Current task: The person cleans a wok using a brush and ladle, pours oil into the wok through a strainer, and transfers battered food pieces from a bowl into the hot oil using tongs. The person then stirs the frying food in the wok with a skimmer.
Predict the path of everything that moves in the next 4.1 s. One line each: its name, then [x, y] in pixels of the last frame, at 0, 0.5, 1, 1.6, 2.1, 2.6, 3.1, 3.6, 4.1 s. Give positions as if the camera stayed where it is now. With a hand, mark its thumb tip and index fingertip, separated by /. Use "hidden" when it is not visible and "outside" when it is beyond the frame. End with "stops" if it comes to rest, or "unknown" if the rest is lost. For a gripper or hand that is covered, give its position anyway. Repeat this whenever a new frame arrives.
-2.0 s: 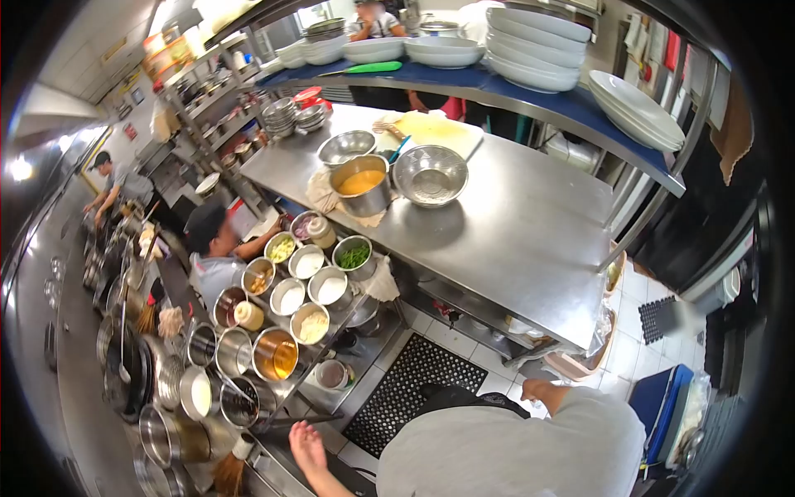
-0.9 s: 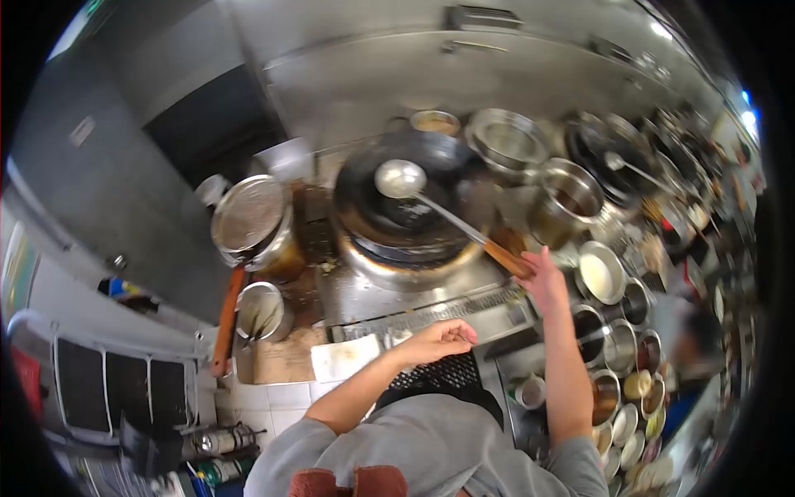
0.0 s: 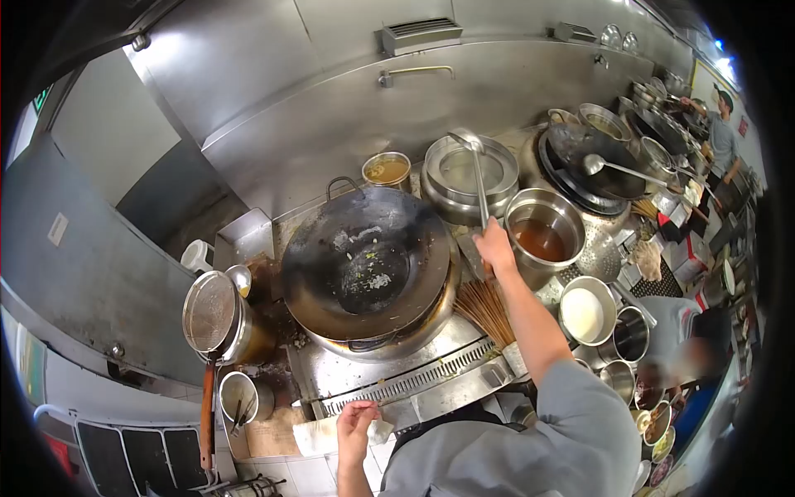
long steel ladle with wooden grip: [479, 186] [479, 205] [448, 303] [482, 119] [495, 175] [423, 289] [323, 344] [328, 349] [339, 377]
bamboo wok brush: [489, 318] [489, 318] [489, 318] [489, 318] [489, 318] [489, 318] [484, 311] [519, 265] [377, 244]
crumpled white cloth: [380, 434] [380, 434] [376, 428] [371, 421] [368, 422] [371, 430] stops
left hand: [370, 410]/[370, 405] [372, 389]/[374, 382] [387, 368]/[376, 343] [389, 437]/[384, 425] [384, 431]/[381, 421] [432, 381]/[425, 349] [306, 383]/[325, 369] [348, 387]/[351, 381] [335, 377]/[337, 384]
right hand: [476, 235]/[485, 227] [500, 218]/[485, 220] [494, 407]/[490, 378] [475, 158]/[482, 155] [489, 244]/[494, 230] [436, 356]/[435, 339] [474, 342]/[482, 329] [532, 340]/[537, 312] [402, 253]/[379, 240]

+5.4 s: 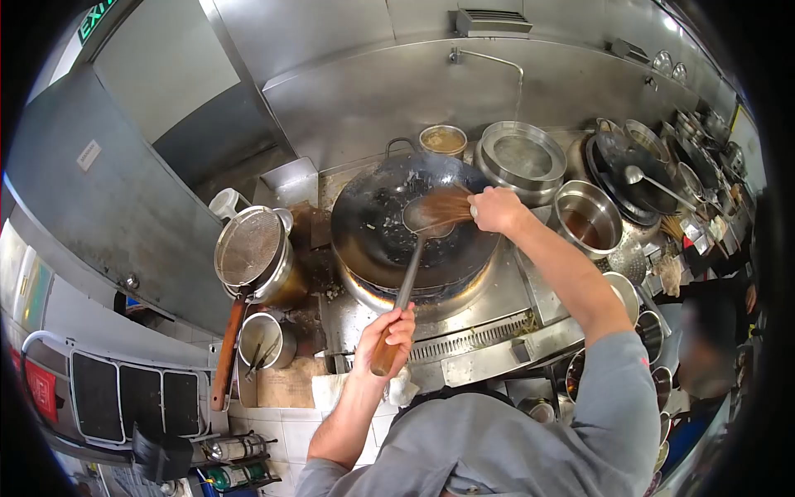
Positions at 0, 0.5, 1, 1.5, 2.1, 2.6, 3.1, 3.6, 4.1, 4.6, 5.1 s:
long steel ladle with wooden grip: [410, 273] [388, 273] [374, 271] [371, 271] [369, 274] [368, 254] [378, 262] [349, 264] [327, 341] [351, 383] [348, 361]
bamboo wok brush: [447, 207] [502, 105] [504, 132] [483, 105] [481, 186] [516, 127] [456, 130] [430, 228] [431, 248] [465, 253] [434, 194]
left hand: [395, 310]/[410, 305] [377, 352]/[375, 334] [332, 363]/[330, 354] [334, 362]/[332, 356] [354, 382]/[347, 383] [358, 364]/[354, 363] [335, 356]/[334, 351] [347, 369]/[345, 366] [330, 434]/[327, 435] [356, 454]/[354, 453] [401, 401]/[371, 381]
right hand: [483, 220]/[478, 208] [540, 149]/[540, 118] [543, 192]/[539, 149] [538, 193]/[525, 141] [536, 220]/[517, 178] [553, 213]/[548, 162] [525, 193]/[510, 137] [499, 248]/[468, 219] [480, 247]/[457, 226] [509, 254]/[491, 236] [471, 207]/[460, 188]

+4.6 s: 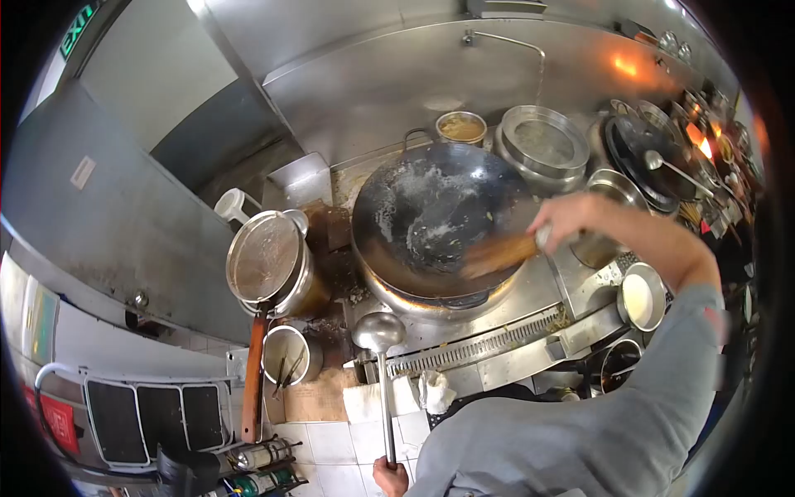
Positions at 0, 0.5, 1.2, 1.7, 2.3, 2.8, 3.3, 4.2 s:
long steel ladle with wooden grip: [384, 391] [379, 376] stops
bamboo wok brush: [503, 253] [468, 190] [439, 203] [524, 212] [569, 299] [557, 289] [442, 230] [553, 268]
large black wok: [443, 220] [443, 220] [443, 220] [443, 217] [399, 207] [394, 210] [410, 204] [415, 209]
crumpled white cloth: [435, 391] [427, 394] [430, 340] [444, 298] [391, 306] [405, 316] [420, 333] [411, 322]
left hand: [393, 463]/[391, 462] [440, 411]/[409, 393] [420, 326]/[449, 321] [456, 282]/[464, 283] [407, 303]/[408, 301] [423, 322]/[419, 318] [436, 337]/[424, 327] [422, 328]/[419, 323]
right hand: [552, 255]/[531, 235] [510, 204]/[495, 183] [470, 216]/[462, 206] [538, 262]/[540, 231] [563, 363]/[575, 327] [563, 356]/[563, 323] [502, 286]/[489, 243] [608, 274]/[579, 254]

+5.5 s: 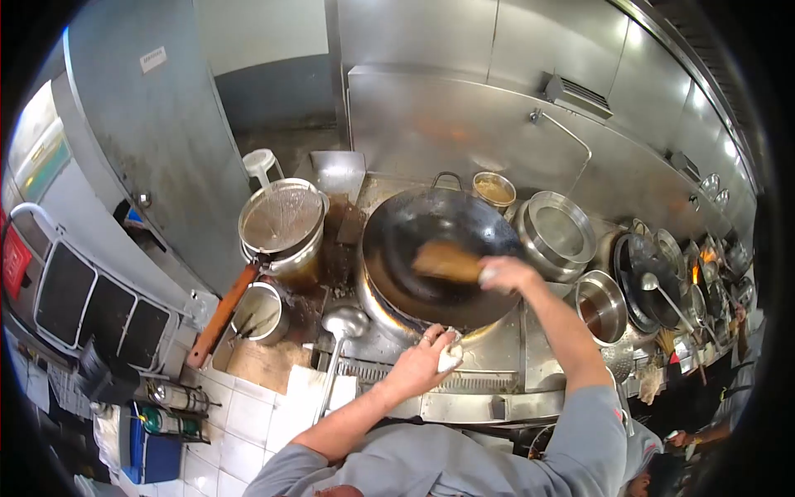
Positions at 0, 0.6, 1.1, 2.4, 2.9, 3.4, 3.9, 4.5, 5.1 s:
bamboo wok brush: [452, 263] [505, 195] [506, 221] [440, 281] [448, 292] [457, 264] [578, 243] [513, 359] [513, 359]
crumpled white cloth: [450, 353] [441, 344] [443, 343] [438, 361] [439, 361] [442, 357] [441, 355] [377, 371] [260, 426]
left hand: [458, 365]/[451, 333] [441, 352]/[432, 317] [440, 360]/[431, 325] [430, 372]/[442, 326] [434, 373]/[440, 329] [437, 370]/[441, 326] [439, 368]/[443, 327] [386, 380]/[386, 338] [247, 427]/[269, 409]
right hand: [487, 277]/[483, 251] [507, 229]/[516, 207] [521, 258]/[521, 231] [471, 310]/[467, 285] [493, 300]/[490, 280] [481, 296]/[483, 279] [586, 288]/[596, 269] [457, 378]/[450, 368] [233, 320]/[224, 317]

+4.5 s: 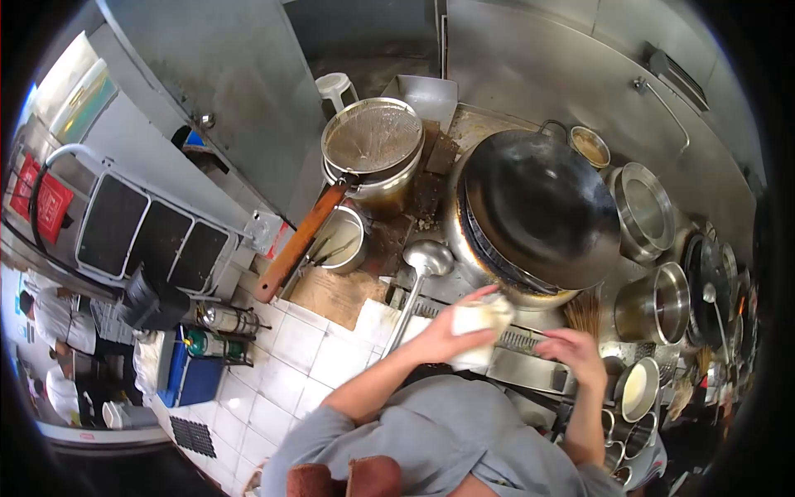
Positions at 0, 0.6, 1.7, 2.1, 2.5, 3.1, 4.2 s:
crumpled white cloth: [479, 326] [329, 371] [354, 325] [319, 192] [331, 181] [352, 148] [443, 90]
mesh strainer with wooden handle: [371, 137] [366, 138] [514, 98] [601, 115] [593, 196] [544, 201] [562, 205]
stained steel oil pot: [375, 170] [375, 170] [375, 170] [375, 170] [374, 164] [406, 157] [481, 140]
left hand: [489, 338]/[493, 289] [314, 371]/[342, 352] [348, 316]/[361, 308] [313, 170]/[332, 185] [337, 174]/[337, 178] [360, 143]/[358, 146] [456, 92]/[440, 83]
right hand: [548, 344]/[542, 331] [319, 251]/[306, 246] [564, 142]/[564, 133] [622, 278]/[632, 256] [589, 370]/[596, 349] [591, 353]/[585, 328] [614, 371]/[601, 338]

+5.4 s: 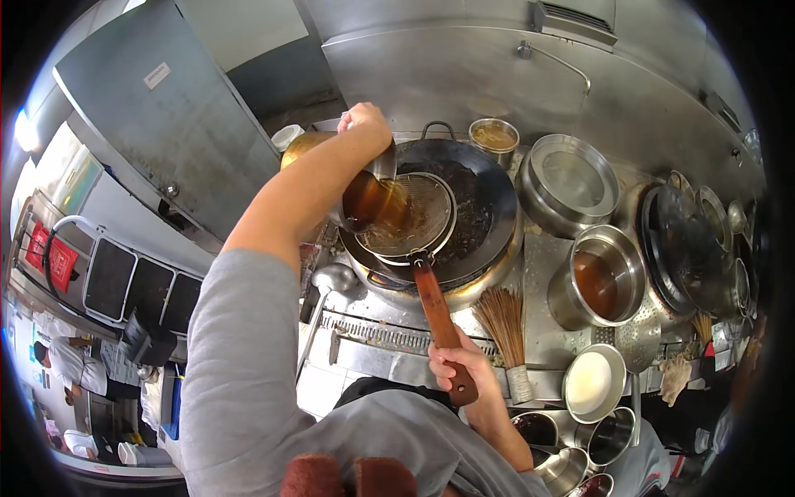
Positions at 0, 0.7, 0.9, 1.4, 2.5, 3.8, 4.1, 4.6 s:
crumpled white cloth: [348, 124] [348, 124] [345, 126] [256, 176] [254, 327] stops
mesh strainer with wooden handle: [405, 216] [399, 222] [390, 224] [383, 200] [217, 204] [224, 205] [240, 205] [274, 123]
stained steel oil pot: [342, 176] [341, 179] [338, 181] [304, 181] [284, 208] stops
left hand: [362, 140]/[359, 134] [359, 142]/[357, 137] [354, 143]/[353, 140] [259, 172]/[255, 170] [261, 328]/[264, 319] [225, 303]/[220, 284] [201, 285]/[206, 285] [248, 199]/[251, 193]
right hand: [444, 353]/[436, 324] [439, 358]/[432, 328] [432, 363]/[427, 331] [437, 366]/[438, 329] [239, 276]/[241, 263] [402, 413]/[410, 398] [424, 426]/[429, 412] [450, 410]/[458, 396]

